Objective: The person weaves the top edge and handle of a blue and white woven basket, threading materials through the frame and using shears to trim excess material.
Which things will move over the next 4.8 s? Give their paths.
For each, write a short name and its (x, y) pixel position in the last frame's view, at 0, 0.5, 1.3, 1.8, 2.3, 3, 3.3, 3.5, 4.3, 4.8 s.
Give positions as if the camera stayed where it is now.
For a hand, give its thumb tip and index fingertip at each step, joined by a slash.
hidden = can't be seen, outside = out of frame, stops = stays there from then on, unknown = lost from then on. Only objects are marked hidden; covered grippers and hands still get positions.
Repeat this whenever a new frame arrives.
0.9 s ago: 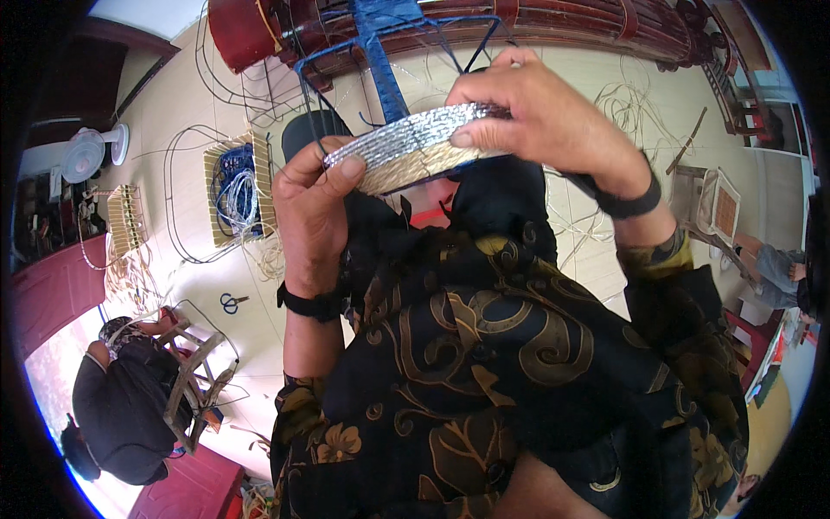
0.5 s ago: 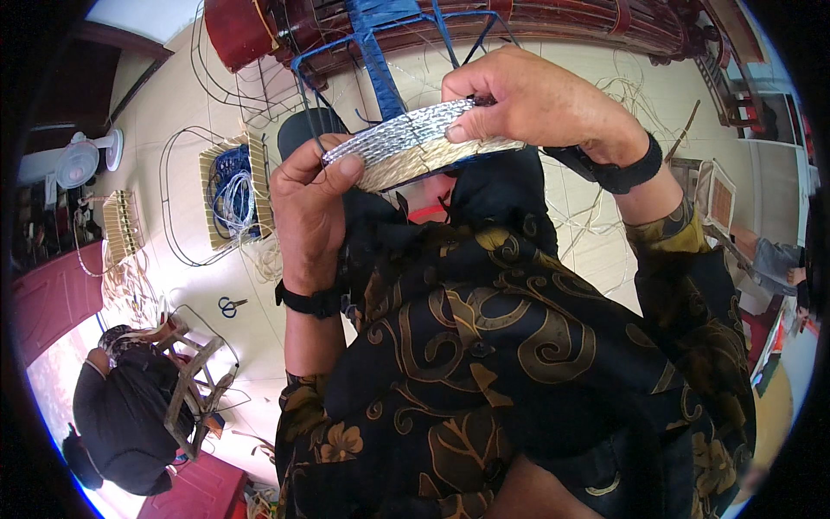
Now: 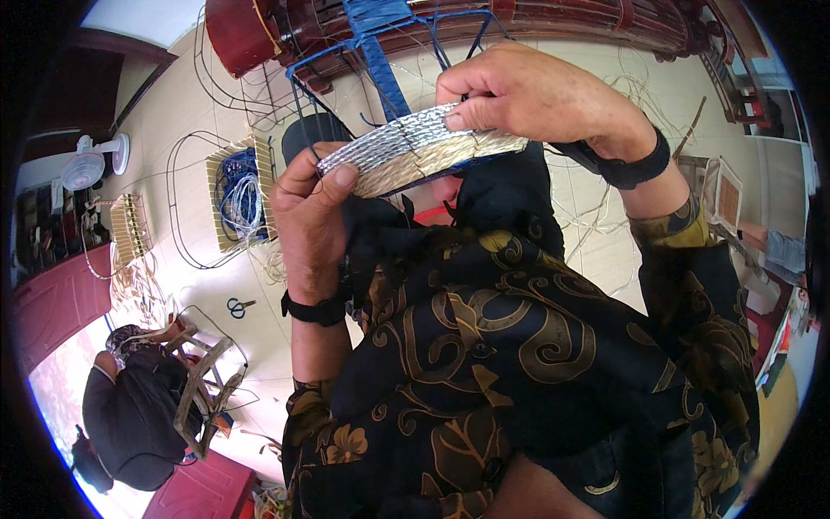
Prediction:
woven basket with blue wire frame and handle: (405, 135) (409, 122) (409, 122) (409, 122) (384, 85) (382, 93) (379, 89) (381, 95) (378, 102) (387, 107)
blue weaving cord: hidden hidden (498, 147) (565, 119) outside (441, 53) (439, 49) (439, 85) (417, 103) (417, 116)
left hand: (357, 157)/(355, 136) (315, 191)/(275, 183) (267, 216)/(281, 205) (320, 236)/(344, 233) (475, 129)/(491, 65) (474, 137)/(466, 94) (475, 138)/(471, 85) (479, 147)/(472, 95) (481, 156)/(470, 109) (462, 144)/(460, 97)
right hand: (455, 113)/(469, 109) (483, 47)/(472, 40) (510, 222)/(496, 212) (645, 115)/(624, 110) outside (454, 79)/(421, 79) (435, 93)/(406, 84) (450, 88)/(427, 82) (435, 103)/(395, 85) (442, 107)/(408, 100)

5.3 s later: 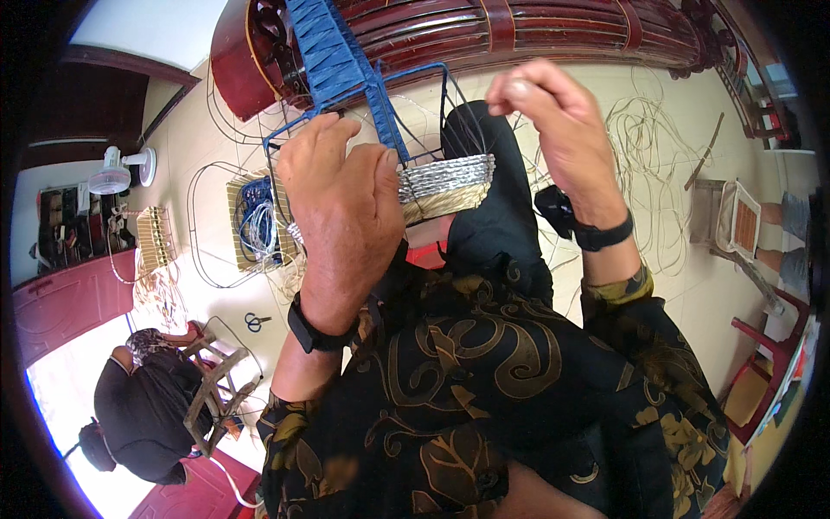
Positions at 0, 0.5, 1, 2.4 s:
blue weaving cord: (418, 156) (394, 151) hidden hidden
left hand: (396, 148)/(388, 141) (416, 122)/(405, 134) (494, 258)/(501, 252) (309, 231)/(326, 211)
right hand: (508, 82)/(500, 94) (536, 299)/(520, 281) (478, 102)/(452, 95) (494, 242)/(488, 236)

